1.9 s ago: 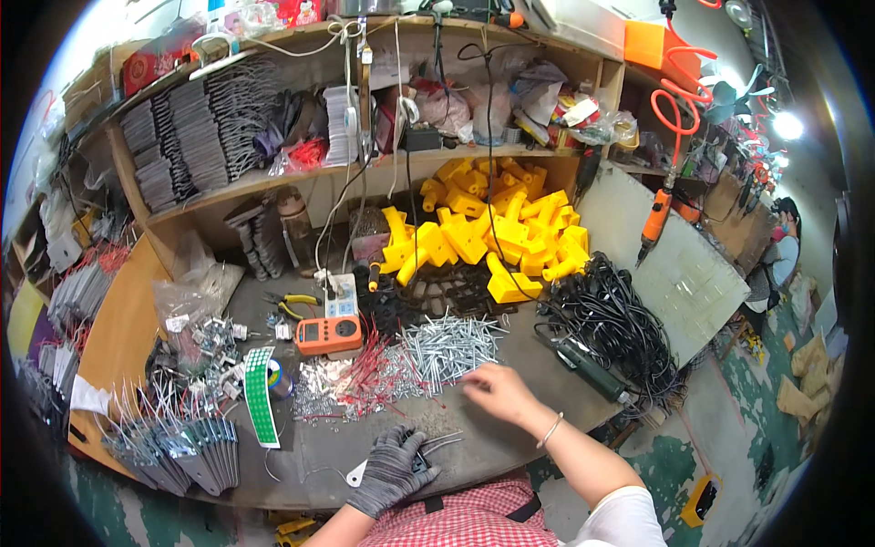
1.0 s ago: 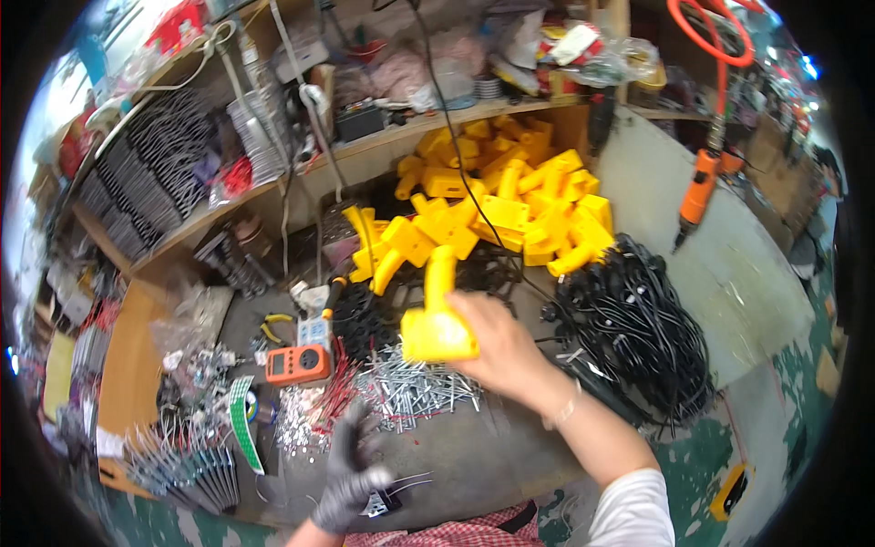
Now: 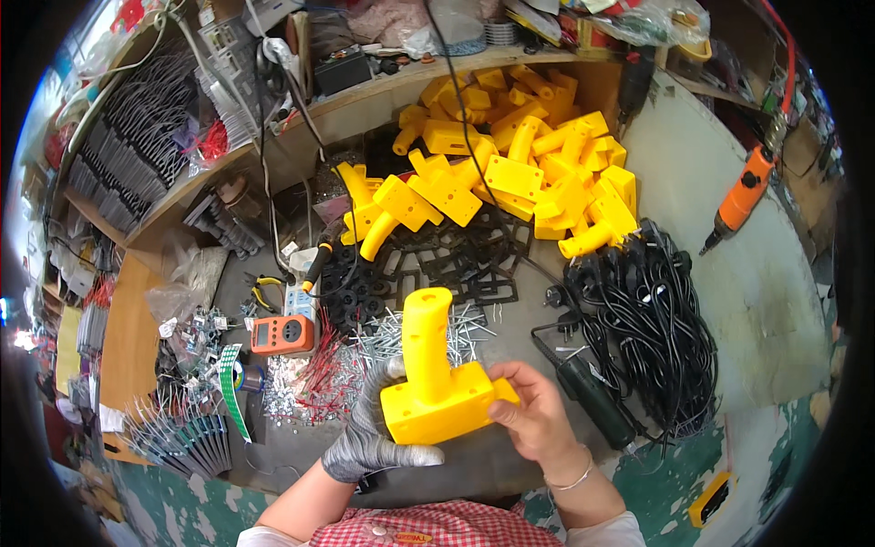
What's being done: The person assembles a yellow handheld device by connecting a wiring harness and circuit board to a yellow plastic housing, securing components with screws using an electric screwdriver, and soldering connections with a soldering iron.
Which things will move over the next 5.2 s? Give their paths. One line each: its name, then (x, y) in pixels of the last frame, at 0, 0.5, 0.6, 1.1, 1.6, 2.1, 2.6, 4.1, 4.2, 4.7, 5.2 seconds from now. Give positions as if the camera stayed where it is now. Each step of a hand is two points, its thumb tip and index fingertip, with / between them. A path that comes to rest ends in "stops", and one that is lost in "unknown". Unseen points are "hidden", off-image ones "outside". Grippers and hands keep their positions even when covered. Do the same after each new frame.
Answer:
yellow plastic housing with handle: (437, 397) (397, 447) (388, 456) (288, 466) (308, 455) (312, 439) (314, 441) (305, 424) (306, 423) (337, 442) (330, 449)
yellow plastic housing cover half: (440, 379) (398, 432) (395, 449) (463, 297) (464, 304) stops
long silver screws: hidden hidden hidden hidden hidden (421, 362) (447, 404) (394, 438) (390, 439) (384, 426) (366, 440)
left hand: (437, 465)/(406, 361) (382, 434)/(400, 420) (401, 466)/(399, 432) (325, 508)/(320, 449) (326, 504)/(323, 440) (327, 467)/(322, 437) (328, 465)/(319, 434) (325, 450)/(317, 421) (326, 450)/(317, 422) (352, 458)/(335, 437) (352, 468)/(332, 448)
right hand: (486, 408)/(486, 375) (392, 492)/(396, 407) (388, 507)/(381, 426) (466, 357)/(464, 336) (450, 364)/(454, 360) (418, 359)/(426, 347) (455, 412)/(453, 405) (411, 439)/(398, 433) (405, 439)/(395, 434) (383, 426)/(380, 417) (365, 447)/(357, 440)

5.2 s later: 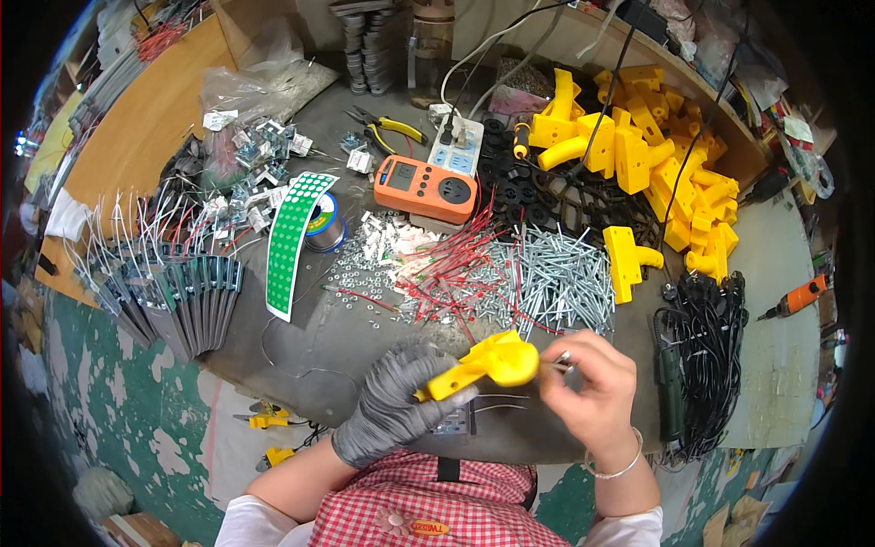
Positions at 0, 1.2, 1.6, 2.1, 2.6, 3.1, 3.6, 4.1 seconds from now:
yellow plastic housing with handle: (481, 366) (578, 363) (594, 349) (594, 349) (594, 349) hidden hidden hidden
metal heating plate with wires: (447, 420) (419, 398) hidden hidden hidden hidden hidden hidden
left hand: (471, 399)/(453, 365) (493, 439)/(494, 370) (475, 436)/(491, 381) (449, 335)/(441, 260) (435, 39)/outside outside unknown
right hand: (543, 372)/(549, 359) (595, 382)/(606, 363) (609, 332)/(614, 308) outside outside outside unknown

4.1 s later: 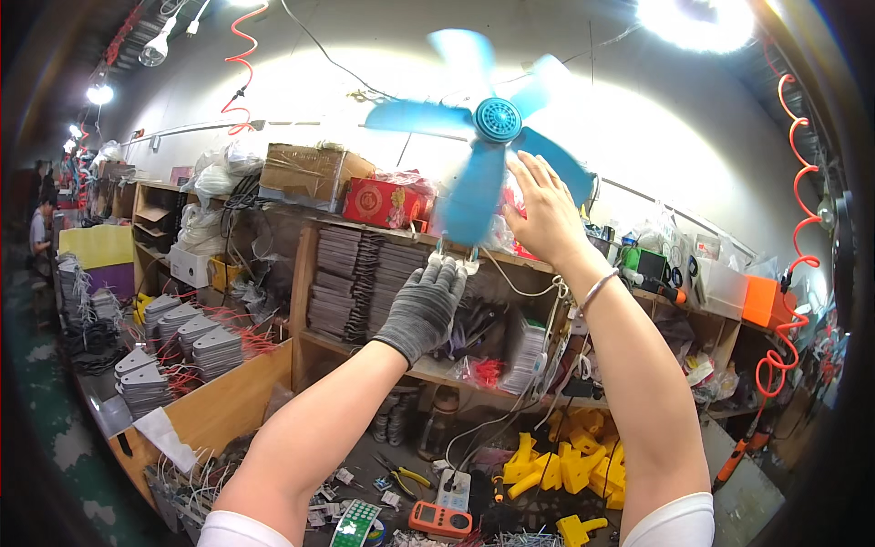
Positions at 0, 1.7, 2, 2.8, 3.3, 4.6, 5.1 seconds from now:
left hand: (448, 308)/(458, 269) (474, 270)/(475, 266) (473, 265)/(471, 259) (464, 269)/(463, 264) (458, 259)/(469, 235) (469, 243)/(461, 214) (467, 260)/(464, 246)
right hand: (512, 206)/(515, 165) (471, 139)/(503, 78) (472, 142)/(512, 79) (537, 139)/(569, 124) (560, 250)/(560, 250) (463, 173)/(462, 174) (462, 191)/(466, 185)

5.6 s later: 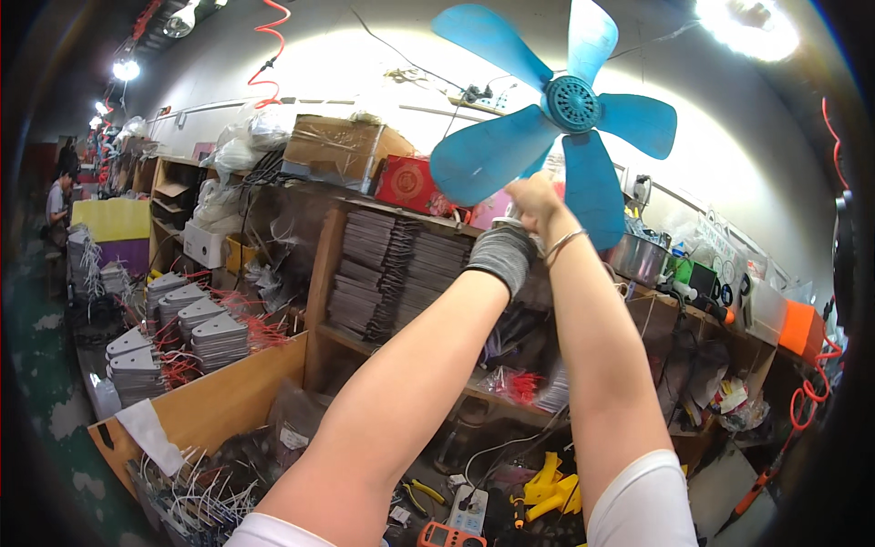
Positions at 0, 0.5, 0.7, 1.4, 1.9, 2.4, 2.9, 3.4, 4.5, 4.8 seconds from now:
left hand: (528, 241)/(522, 240) (519, 260)/(518, 254) (498, 266)/(501, 250) (527, 381)/(528, 372) (516, 367)/(517, 357) (520, 269)/(546, 258) (485, 317)/(499, 279) (559, 386)/(557, 368) outside outside
right hand: (505, 174)/(517, 169) (577, 225)/(594, 193) (559, 226)/(579, 200) (648, 178)/(617, 201) (650, 180)/(679, 183) (550, 276)/(550, 236) (632, 344)/(632, 343) (571, 383)/(583, 375) outside outside

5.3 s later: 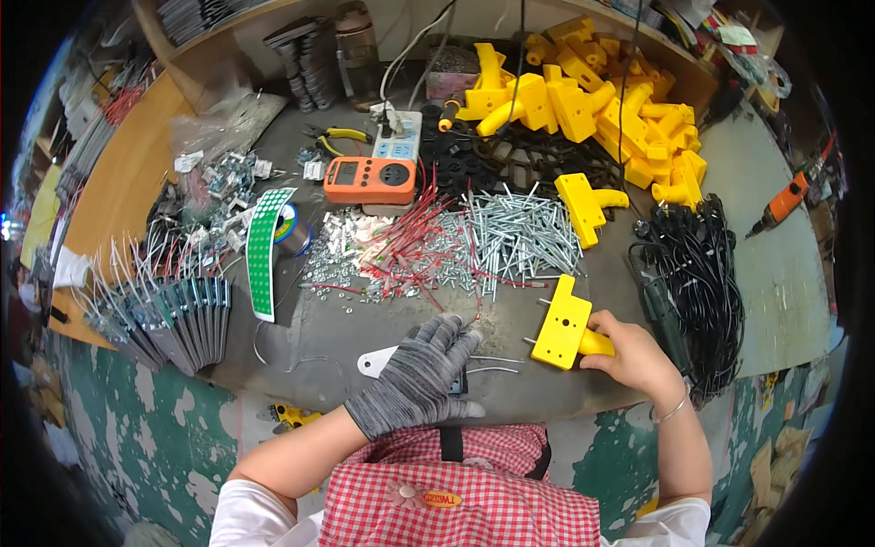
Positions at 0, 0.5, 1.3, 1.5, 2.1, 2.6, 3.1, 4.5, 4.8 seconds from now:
yellow plastic housing with handle: (566, 330) (524, 354) (465, 352) (470, 351) (457, 351) (455, 353) (452, 355) stops
metal heating plate with wires: (417, 369) (415, 374) (383, 368) (396, 365) (379, 366) (383, 368) (390, 372) stops
dark green electric screwdriver: (666, 335) (666, 335) (666, 335) (664, 312) (585, 322) (586, 320) (578, 319) (570, 316) (571, 315)
left hand: (481, 407)/(473, 331) (469, 404)/(460, 318) (453, 403)/(456, 312) (464, 404)/(479, 312) (454, 403)/(457, 312) (454, 404)/(459, 313) (437, 398)/(441, 319) (408, 356)/(399, 339) (410, 355)/(402, 338)
right hand: (585, 366)/(595, 327) (549, 384)/(557, 343) (629, 319)/(645, 283) (664, 337)/(681, 310) (614, 303)/(607, 289) (616, 301)/(607, 289) (615, 297)/(603, 281) (606, 294)/(594, 280) (605, 292)/(594, 280)

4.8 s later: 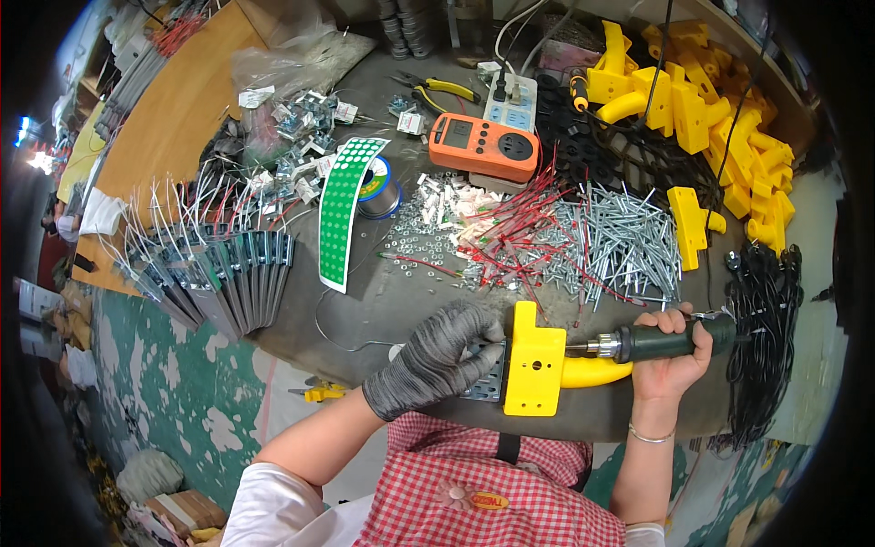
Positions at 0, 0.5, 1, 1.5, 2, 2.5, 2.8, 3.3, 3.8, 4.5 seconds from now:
yellow plastic housing with handle: (540, 366) (542, 362) (535, 363) (520, 361) (528, 358) (528, 283) hidden hidden hidden (546, 340)
metal heating plate with wires: (465, 371) (459, 364) (449, 364) (443, 353) (447, 353) (448, 329) hidden hidden hidden (449, 343)
dark green electric screwdriver: (663, 341) (662, 336) (676, 360) (655, 382) (652, 378) hidden hidden hidden hidden (653, 352)
left hand: (496, 354)/(494, 335) (499, 362)/(505, 350) (414, 281)/(402, 275) (459, 391)/(468, 375) (472, 403)/(484, 387) (515, 384)/(518, 355) (522, 358)/(536, 324) (519, 356)/(534, 316) (521, 362)/(535, 323) (487, 382)/(492, 366)
right hand: (700, 325)/(691, 307) (700, 317)/(690, 299) (718, 349)/(711, 324) (694, 376)/(684, 348) (691, 366)/(681, 344) (638, 273)/(625, 263) (492, 183)/(474, 179) (435, 179)/(421, 178) (460, 187)/(447, 185) (695, 318)/(684, 314)

